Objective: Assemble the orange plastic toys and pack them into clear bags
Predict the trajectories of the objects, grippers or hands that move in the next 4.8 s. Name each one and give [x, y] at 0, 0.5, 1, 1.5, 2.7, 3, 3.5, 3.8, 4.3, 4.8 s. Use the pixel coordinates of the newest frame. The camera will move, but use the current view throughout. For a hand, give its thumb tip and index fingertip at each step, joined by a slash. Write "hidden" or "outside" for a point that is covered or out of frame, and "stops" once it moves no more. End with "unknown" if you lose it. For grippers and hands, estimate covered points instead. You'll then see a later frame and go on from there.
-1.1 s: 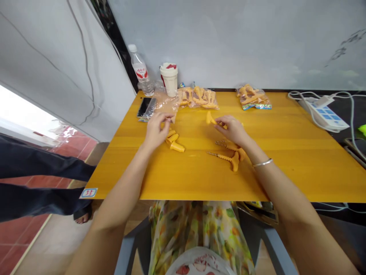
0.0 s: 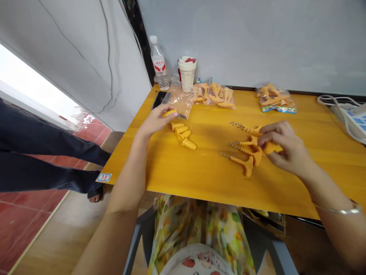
orange T-handle corkscrew: [270, 146] [263, 129] [255, 125] [259, 125] stops
orange plastic sleeve: [170, 114] [174, 121] [171, 117] [182, 121] stops
orange T-handle corkscrew: [242, 163] [242, 163] [242, 163] [242, 163] [243, 160] [246, 157] [246, 158] [230, 164] [229, 165] [230, 162]
orange plastic sleeve: [189, 144] [189, 144] [189, 144] [189, 144] [191, 142] [193, 142] [205, 154] [203, 153] [198, 147] [202, 151]
left hand: [177, 114]/[176, 113] [178, 121]/[179, 119] [177, 115]/[177, 114] [230, 156]/[232, 141] [194, 143]/[195, 131] [195, 147]/[197, 130] [207, 158]/[204, 151] [206, 156]/[205, 150] [200, 150]/[202, 144] [203, 153]/[206, 148]
right hand: [263, 145]/[262, 149] [259, 128]/[258, 131] [256, 129]/[256, 124] [243, 143]/[244, 131] [247, 163]/[243, 149] [253, 157]/[249, 143] [250, 170]/[245, 158] [238, 164]/[227, 157] [243, 170]/[230, 168] [243, 173]/[234, 173]

